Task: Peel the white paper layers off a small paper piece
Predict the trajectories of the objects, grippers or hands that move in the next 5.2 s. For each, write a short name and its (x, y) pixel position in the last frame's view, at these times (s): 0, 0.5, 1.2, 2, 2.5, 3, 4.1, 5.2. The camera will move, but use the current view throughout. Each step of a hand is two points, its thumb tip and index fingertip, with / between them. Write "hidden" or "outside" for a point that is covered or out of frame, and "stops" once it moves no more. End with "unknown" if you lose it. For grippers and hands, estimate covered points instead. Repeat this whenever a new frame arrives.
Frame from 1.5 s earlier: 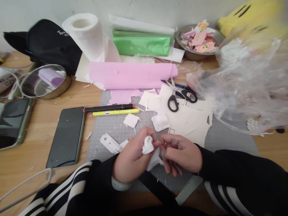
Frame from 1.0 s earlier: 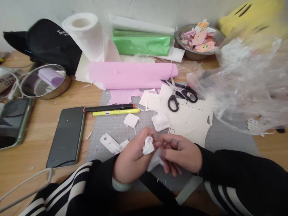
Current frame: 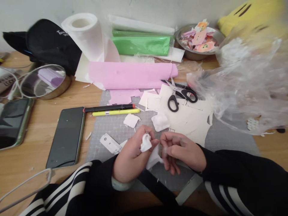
left hand: (157, 139)/(153, 142) (158, 142)/(154, 145) (158, 140)/(154, 143) (154, 133)/(151, 144) (157, 137)/(154, 148) stops
right hand: (167, 155)/(164, 150) (165, 158)/(162, 157) (160, 156)/(157, 152) (166, 155)/(165, 153) (162, 158)/(162, 156) (166, 153)/(166, 152) (166, 159)/(168, 158) (163, 161)/(164, 159)

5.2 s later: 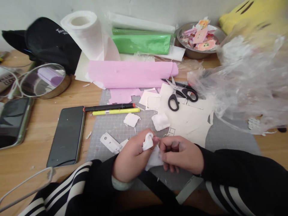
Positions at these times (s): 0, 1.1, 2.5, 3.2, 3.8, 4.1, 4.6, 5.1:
crumpled white tissue paper: (149, 145) (148, 144) (147, 145) (147, 144) (146, 148) (143, 145) (141, 144) (144, 146)
left hand: (157, 137)/(154, 147) (157, 137)/(154, 147) (159, 139)/(153, 151) (161, 141)/(154, 147) (164, 148)/(166, 143) (159, 142)/(157, 143) (159, 142)/(160, 138) (157, 143)/(159, 144)
right hand: (164, 160)/(164, 158) (168, 144)/(171, 148) (172, 137)/(175, 141) (164, 131)/(162, 129) (158, 146)/(163, 139) (159, 138)/(162, 138) (159, 140)/(161, 138) (158, 144)/(161, 140)

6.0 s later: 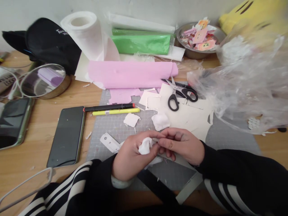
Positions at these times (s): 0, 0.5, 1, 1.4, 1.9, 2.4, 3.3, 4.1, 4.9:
crumpled white tissue paper: (146, 146) (148, 141) (148, 141) (151, 147) (150, 144) (149, 144) (148, 141) (143, 134) (144, 143)
small white square paper piece: (161, 121) (161, 121) (154, 131) (159, 137) (158, 135) (157, 135) (155, 133) (156, 122) (156, 122)
left hand: (160, 144)/(164, 139) (150, 143)/(156, 123) (153, 141)/(153, 121) (157, 147)/(163, 128) (157, 145)/(160, 126) (157, 145)/(160, 126) (157, 142)/(158, 125) (149, 141)/(146, 119) (159, 141)/(155, 146)
right hand: (156, 140)/(159, 144) (172, 117)/(169, 121) (164, 126)/(164, 131) (161, 136)/(165, 134) (169, 133)/(164, 138) (166, 135)/(160, 136) (163, 138)/(157, 137) (168, 130)/(168, 117) (158, 148)/(161, 150)

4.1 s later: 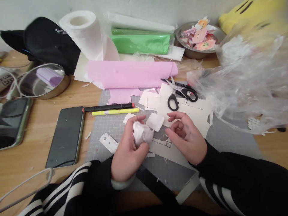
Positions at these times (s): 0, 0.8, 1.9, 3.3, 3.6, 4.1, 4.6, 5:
crumpled white tissue paper: (142, 134) (144, 143) (142, 143) (147, 146) (145, 144) (146, 145) (145, 144) (147, 146)
left hand: (149, 141)/(145, 119) (159, 141)/(154, 146) (155, 136)/(150, 144) (158, 138)/(156, 145) (157, 136)/(154, 144) (157, 137)/(154, 143) (156, 135)/(153, 143) (158, 138)/(155, 145)
right hand: (168, 130)/(168, 117) (158, 148)/(161, 150) (155, 178)/(148, 183) (158, 156)/(158, 156) (162, 154)/(162, 155) (153, 152)/(156, 155) (157, 146)/(160, 149) (161, 155)/(161, 155)

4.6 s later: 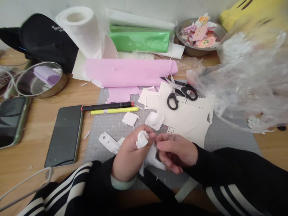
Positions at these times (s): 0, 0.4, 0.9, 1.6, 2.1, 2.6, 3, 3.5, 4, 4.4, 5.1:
right hand: (156, 145)/(159, 147) (160, 154)/(160, 154) (164, 150)/(163, 150) (165, 149)/(165, 148) (164, 157)/(161, 157) (169, 147)/(170, 147) (170, 139)/(170, 139) (168, 154)/(164, 152) (164, 149)/(164, 145) (164, 155)/(157, 151) (167, 148)/(164, 145)

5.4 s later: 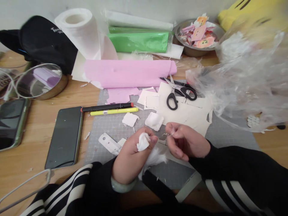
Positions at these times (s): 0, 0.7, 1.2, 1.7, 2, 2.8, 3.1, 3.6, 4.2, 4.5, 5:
right hand: (171, 139)/(171, 137) (162, 155)/(159, 153) (166, 152)/(163, 152) (166, 149)/(162, 148) (167, 149)/(164, 147) (173, 133)/(173, 131) (165, 148)/(163, 142) (165, 160)/(164, 157) (169, 146)/(168, 146) (172, 134)/(172, 135) (161, 153)/(159, 153)

